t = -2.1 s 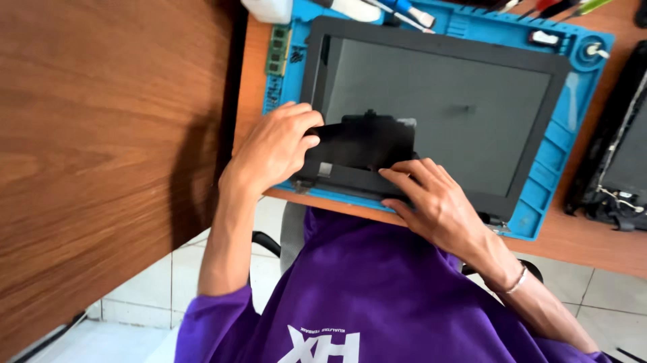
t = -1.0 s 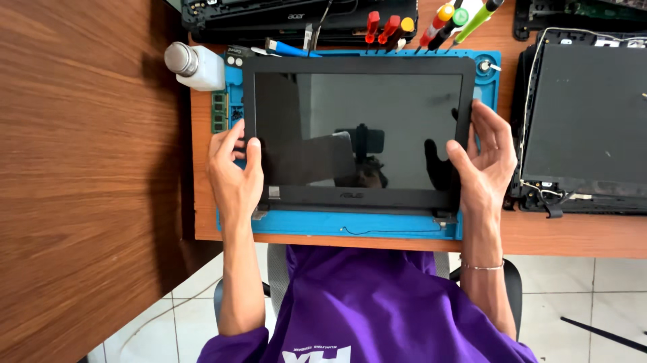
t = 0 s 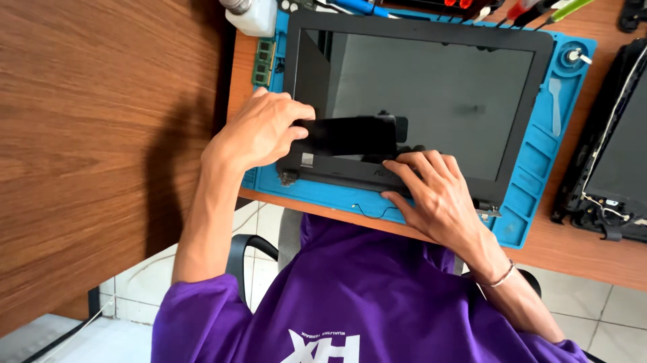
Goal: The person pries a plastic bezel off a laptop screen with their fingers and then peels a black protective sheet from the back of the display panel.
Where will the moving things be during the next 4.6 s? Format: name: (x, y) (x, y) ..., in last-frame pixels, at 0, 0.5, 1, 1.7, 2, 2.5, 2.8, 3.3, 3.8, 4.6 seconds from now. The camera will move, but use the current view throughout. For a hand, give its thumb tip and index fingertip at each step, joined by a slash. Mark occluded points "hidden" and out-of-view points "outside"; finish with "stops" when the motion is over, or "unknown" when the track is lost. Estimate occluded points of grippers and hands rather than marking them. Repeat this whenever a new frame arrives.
thin black plastic sheet: (344, 136) (348, 142) (343, 127) (351, 125) (362, 142) (335, 109) (338, 110) (345, 125) (348, 128) (364, 142)
left hand: (302, 133)/(295, 129) (308, 132)/(310, 128) (300, 132)/(294, 129) (308, 130)/(304, 129) (323, 132)/(320, 127) (301, 140)/(298, 116) (301, 140)/(298, 116) (307, 138)/(298, 128) (309, 136)/(303, 127) (321, 136)/(319, 130)
right hand: (383, 194)/(387, 162) (387, 193)/(403, 172) (392, 195)/(404, 167) (394, 193)/(406, 163) stops

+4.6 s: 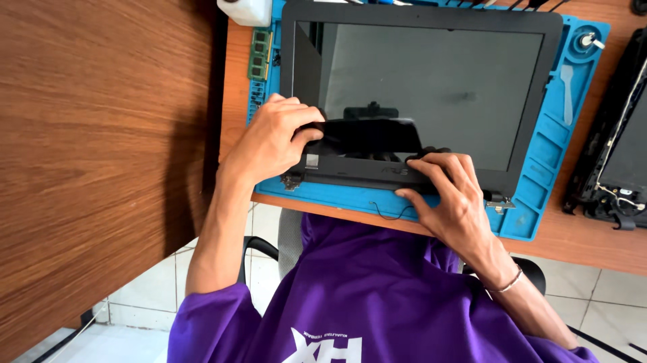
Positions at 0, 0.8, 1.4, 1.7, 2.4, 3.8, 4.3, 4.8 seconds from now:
ASUS laptop screen with black bezel: (418, 100) (414, 95) (413, 95) (413, 95) (416, 98) (406, 100) stops
thin black plastic sheet: (366, 137) (346, 123) (344, 132) (341, 131) (372, 141) (428, 118) (439, 125) (450, 121)
left hand: (321, 133)/(319, 126) (303, 139)/(302, 126) (306, 137)/(302, 134) (299, 139)/(294, 138) (326, 147)/(323, 144) (370, 149)/(362, 141) (379, 147)/(370, 146) (387, 206)/(388, 158)
right hand: (400, 192)/(413, 159) (399, 191)/(411, 159) (398, 191)/(410, 159) (400, 191)/(410, 160) (401, 192)/(412, 160) (414, 196)/(427, 161) (414, 197)/(424, 166) (414, 198)/(427, 167)

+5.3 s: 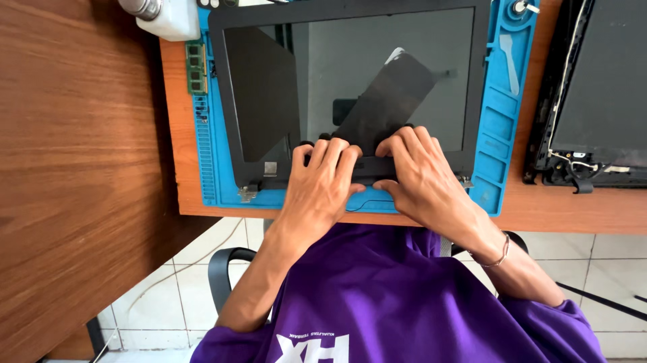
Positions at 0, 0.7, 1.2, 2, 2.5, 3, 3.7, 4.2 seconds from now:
left hand: (364, 184)/(357, 153) (365, 187)/(361, 152) (362, 179)/(357, 150) (354, 176)/(357, 153) (344, 172)/(357, 156) (358, 181)/(358, 155) (347, 183)/(339, 158) (345, 184)/(343, 154)
right hand: (380, 186)/(381, 153) (377, 187)/(377, 154) (376, 190)/(376, 151) (372, 187)/(378, 154) (376, 188)/(380, 152) (375, 188)/(378, 153) (372, 191)/(380, 157) (359, 188)/(364, 156)

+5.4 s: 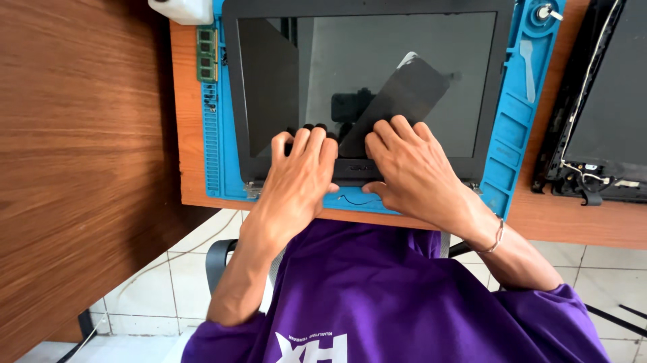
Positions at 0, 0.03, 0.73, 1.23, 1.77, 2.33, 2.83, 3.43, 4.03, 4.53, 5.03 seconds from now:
thin black plastic sheet: (399, 104) (399, 104) (399, 104) (399, 104) (423, 107) stops
left hand: (336, 185)/(330, 157) (336, 185)/(329, 157) (336, 183)/(332, 153) (341, 183)/(339, 159) (338, 183)/(337, 159) (367, 191)/(357, 157) (368, 185)/(360, 157) (372, 187)/(364, 155) (358, 179)/(378, 160) (357, 179)/(376, 159) (363, 178)/(376, 162)
right hand: (367, 193)/(376, 160) (367, 194)/(376, 160) (366, 192)/(376, 158) (368, 193)/(377, 158) (399, 193)/(399, 150) (403, 190)/(404, 154) (393, 192)/(393, 154) (390, 193)/(390, 157) (391, 195)/(393, 160) stops

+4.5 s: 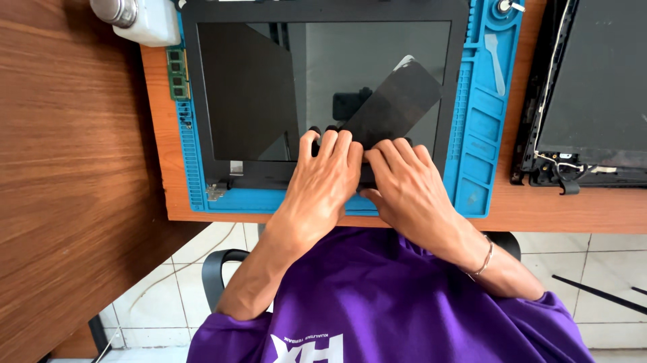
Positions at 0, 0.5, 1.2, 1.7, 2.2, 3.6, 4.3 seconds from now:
thin black plastic sheet: (391, 107) (391, 107) (402, 103) (399, 104) (391, 101) (404, 108) (423, 103)
left hand: (334, 181)/(350, 160) (339, 179)/(349, 163) (362, 179)/(377, 160) (355, 171)/(373, 158) (357, 182)/(369, 165) (379, 187)/(377, 162) (387, 180)/(402, 159)
right hand: (365, 196)/(366, 158) (366, 195)/(371, 161) (394, 203)/(397, 162) (393, 195)/(395, 159) (390, 195)/(395, 162) (393, 196)/(398, 165) (417, 210)/(419, 157)

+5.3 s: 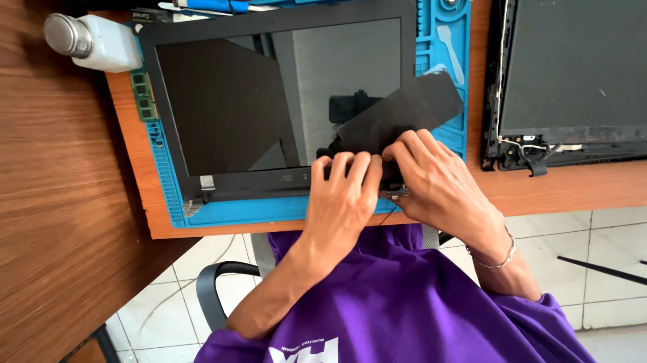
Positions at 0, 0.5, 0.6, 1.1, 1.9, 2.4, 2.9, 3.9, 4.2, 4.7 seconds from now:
thin black plastic sheet: (398, 116) (399, 113) (399, 113) (399, 113) (399, 113) (401, 115) (398, 116) (385, 121) stops
left hand: (366, 183)/(375, 158) (357, 182)/(369, 163) (357, 181)/(368, 162) (369, 180)/(372, 168) (359, 181)/(368, 163) (351, 190)/(345, 160) (353, 190)/(345, 163) (304, 201)/(289, 171) (275, 209)/(261, 176) (274, 203)/(259, 173)
right hand: (412, 190)/(392, 158) (413, 187)/(392, 159) (413, 189)/(395, 160) (411, 190)/(398, 162) (412, 193)/(396, 162) (410, 188)/(392, 159) (368, 206)/(365, 161) (319, 204)/(307, 172) (318, 202)/(311, 171) (286, 207)/(277, 175)

